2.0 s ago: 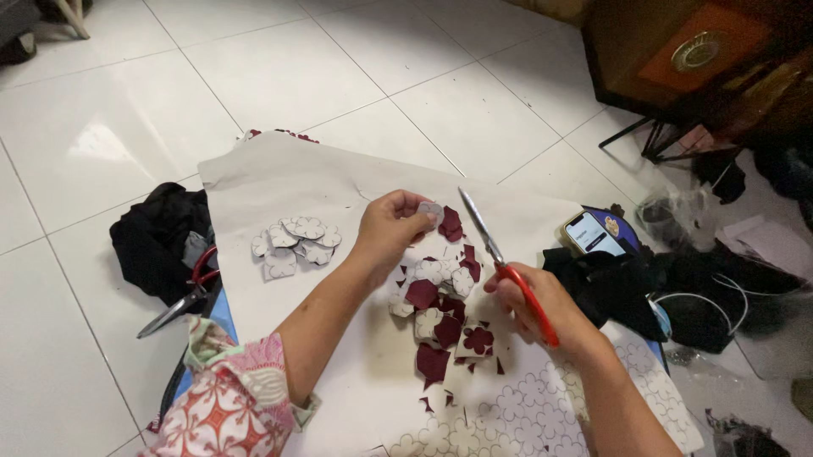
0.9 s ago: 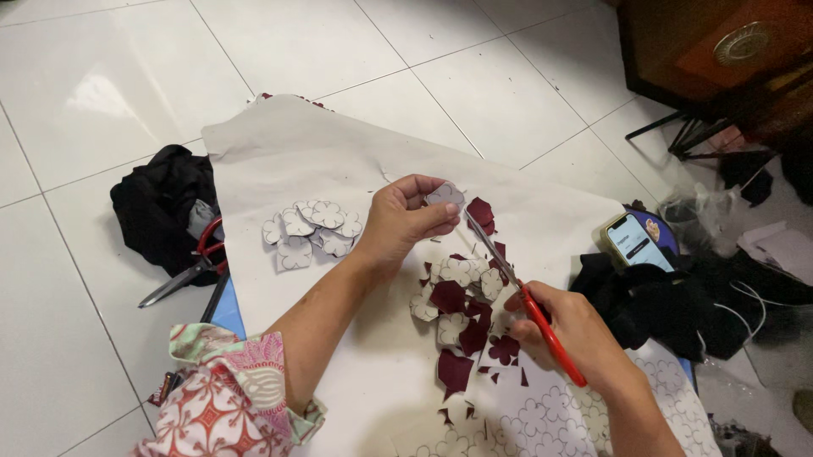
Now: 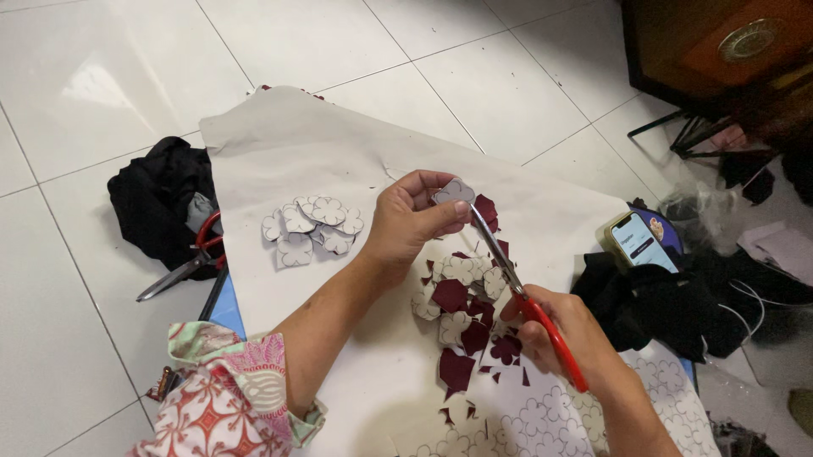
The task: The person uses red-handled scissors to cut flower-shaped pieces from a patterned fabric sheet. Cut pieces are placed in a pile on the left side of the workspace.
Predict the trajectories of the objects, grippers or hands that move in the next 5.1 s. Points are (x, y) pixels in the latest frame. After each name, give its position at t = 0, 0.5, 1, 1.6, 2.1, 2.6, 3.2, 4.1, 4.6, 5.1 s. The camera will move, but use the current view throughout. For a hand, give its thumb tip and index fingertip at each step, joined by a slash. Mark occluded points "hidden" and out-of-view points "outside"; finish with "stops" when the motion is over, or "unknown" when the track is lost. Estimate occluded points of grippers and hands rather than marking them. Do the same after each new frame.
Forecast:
red-handled scissors: (520, 292) (567, 296) (637, 362) outside outside outside outside outside outside outside
squarish white flower-outline fabric piece: (453, 194) (504, 196) (566, 256) (712, 398) outside outside (735, 449) (689, 414) (680, 411) (682, 415)
left hand: (469, 196)/(464, 178) (519, 210)/(511, 189) (584, 270)/(572, 242) (729, 412)/(710, 383) outside outside outside/(730, 441) (686, 425)/(683, 407) (675, 421)/(673, 405) (679, 424)/(681, 409)
right hand: (526, 309)/(518, 318) (596, 337)/(559, 338) (707, 417)/(616, 395) outside outside outside outside outside outside outside

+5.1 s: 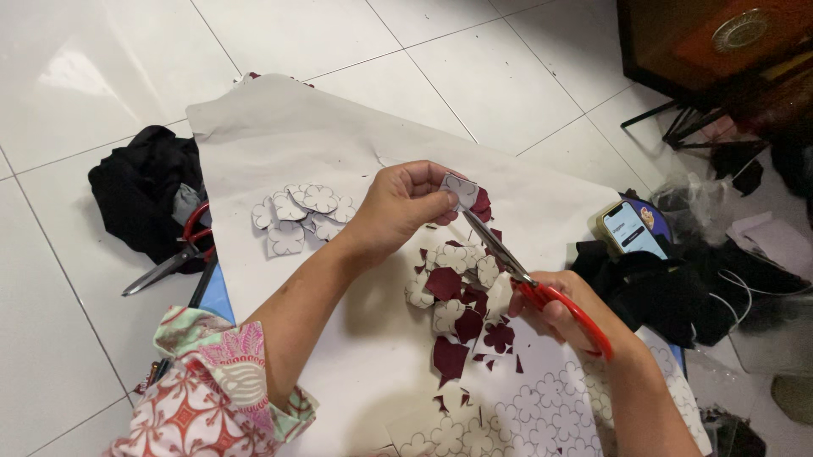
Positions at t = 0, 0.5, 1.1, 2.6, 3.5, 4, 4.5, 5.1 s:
red-handled scissors: (530, 283) (525, 275) (525, 272) (516, 253) (507, 250) (508, 248) (507, 244) (508, 240)
squarish white flower-outline fabric piece: (460, 190) (458, 186) (458, 183) (448, 167) (441, 161) stops
left hand: (453, 196)/(463, 189) (454, 191)/(462, 183) (453, 187)/(461, 179) (450, 176)/(446, 159) (446, 171)/(441, 153) (443, 169)/(441, 151) stops
right hand: (556, 303)/(522, 317) (563, 288)/(516, 312) (565, 285)/(513, 310) (494, 295)/(509, 271) (511, 274)/(501, 282) (533, 265)/(502, 288) (518, 260)/(495, 280) (514, 259)/(496, 276)

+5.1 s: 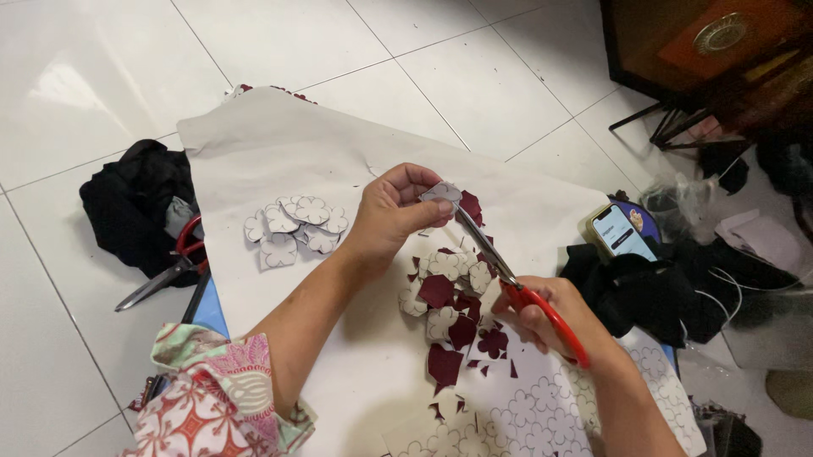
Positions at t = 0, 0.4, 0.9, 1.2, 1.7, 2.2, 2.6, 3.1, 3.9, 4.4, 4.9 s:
red-handled scissors: (513, 282) (520, 286) (541, 291) (555, 294) (636, 261) (624, 259) (626, 262) (634, 257) (638, 254) (633, 263) (567, 277)
squarish white flower-outline fabric piece: (441, 194) (446, 194) (458, 192) (451, 184) (536, 268) (544, 277) (546, 286) (544, 278) (550, 284) (549, 279) (496, 206)
left hand: (444, 204)/(440, 184) (451, 205)/(447, 184) (462, 204)/(457, 182) (460, 191)/(455, 171) (544, 282)/(541, 255) (561, 286)/(563, 268) (564, 298)/(568, 272) (551, 292)/(557, 256) (554, 296)/(562, 273) (543, 288)/(539, 281) (502, 220)/(495, 214)
right hand: (522, 308)/(501, 316) (510, 306)/(519, 322) (530, 314)/(536, 328) (558, 338)/(536, 317) (565, 301)/(566, 283) (556, 296)/(565, 284) (561, 311)/(570, 289) (565, 297)/(567, 282) (569, 290)/(575, 281) (563, 290)/(569, 281) (540, 310)/(536, 292)

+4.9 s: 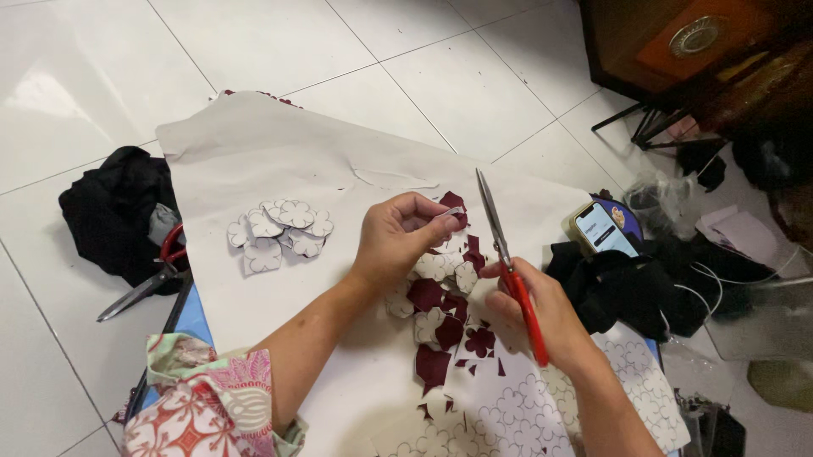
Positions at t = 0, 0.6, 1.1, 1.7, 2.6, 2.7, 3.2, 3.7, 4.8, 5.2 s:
red-handled scissors: (508, 267) (481, 280) (476, 278) (492, 262) outside (791, 254) (776, 272) (756, 242) (567, 254) (552, 249)
squarish white flower-outline fabric piece: (450, 213) (435, 217) (429, 218) (425, 211) (602, 263) (612, 279) (613, 269) (621, 249) (544, 164) (525, 159)
left hand: (453, 224)/(449, 219) (438, 226)/(436, 222) (436, 223)/(432, 220) (437, 219)/(440, 207) (587, 281)/(584, 234) (593, 294)/(587, 258) (612, 310)/(605, 269) (647, 268)/(643, 239) (564, 177)/(553, 165) (543, 172)/(539, 161)
right hand: (487, 293)/(487, 279) (478, 310)/(463, 298) (495, 305)/(471, 313) (502, 292)/(475, 284) (735, 309)/(695, 285) (697, 303)/(668, 272) (645, 285)/(648, 253) (649, 269)/(643, 243) (652, 369)/(514, 237) (648, 365)/(492, 247)

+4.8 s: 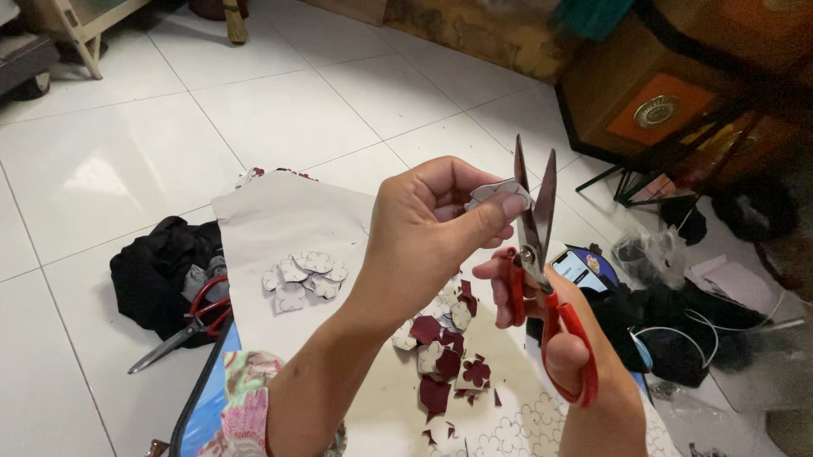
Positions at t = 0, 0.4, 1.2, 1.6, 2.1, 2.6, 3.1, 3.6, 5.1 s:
red-handled scissors: (533, 269) (521, 266) (517, 259) (514, 260) (575, 251) (601, 277) (604, 294) (587, 294) (641, 297)
squarish white flower-outline fabric piece: (500, 194) (495, 195) (497, 191) (489, 192) (514, 246) (530, 272) (527, 278) (523, 276) (305, 280)
left hand: (514, 202)/(509, 195) (500, 199)/(499, 193) (494, 193)/(493, 190) (483, 191)/(481, 187) (503, 237)/(499, 224) (502, 270)/(516, 252) (492, 311)/(520, 272) (502, 299)/(514, 270) (429, 289)/(439, 285)
right hand: (594, 343)/(496, 264) (591, 340)/(478, 273) (603, 334)/(473, 278) (599, 322)/(489, 297) (528, 278)/(513, 263) (545, 288)/(538, 291) (544, 307)/(538, 305) (536, 313)/(529, 304) (578, 304)/(569, 300)

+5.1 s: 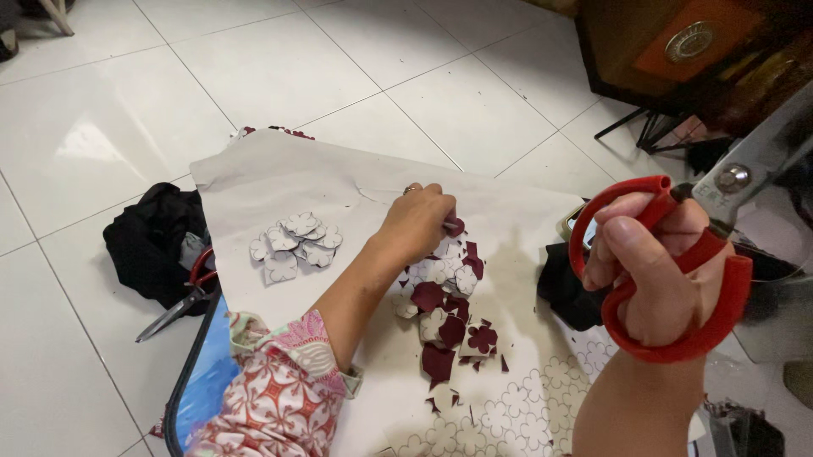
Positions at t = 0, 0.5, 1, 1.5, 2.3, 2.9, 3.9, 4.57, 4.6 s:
red-handled scissors: (714, 201) (660, 187) (625, 192) (676, 179) (747, 188) (775, 223) (609, 210) (516, 226) (519, 225)
rounded white flower-outline fabric piece: hidden (486, 197) (524, 217) (379, 267) stops
bunch of maroon and white fabric pieces: (436, 315) (436, 315) (436, 315) (436, 315) (436, 315) (467, 313) (464, 287) (461, 272) (461, 272)
left hand: (436, 225)/(448, 220) (492, 180)/(505, 174) (531, 202)/(554, 178) (446, 271)/(460, 252) (383, 262)/(391, 254) (458, 345)/(478, 309) (455, 258)/(460, 254) (448, 254)/(456, 250) (447, 254)/(456, 249)
right hand: (623, 217)/(611, 215) (593, 218)/(584, 225) (567, 215)/(563, 218) (611, 208)/(593, 223) (662, 208)/(643, 215) (689, 234)/(664, 241) (560, 234)/(556, 243) (487, 247)/(492, 253) (488, 246)/(493, 252)

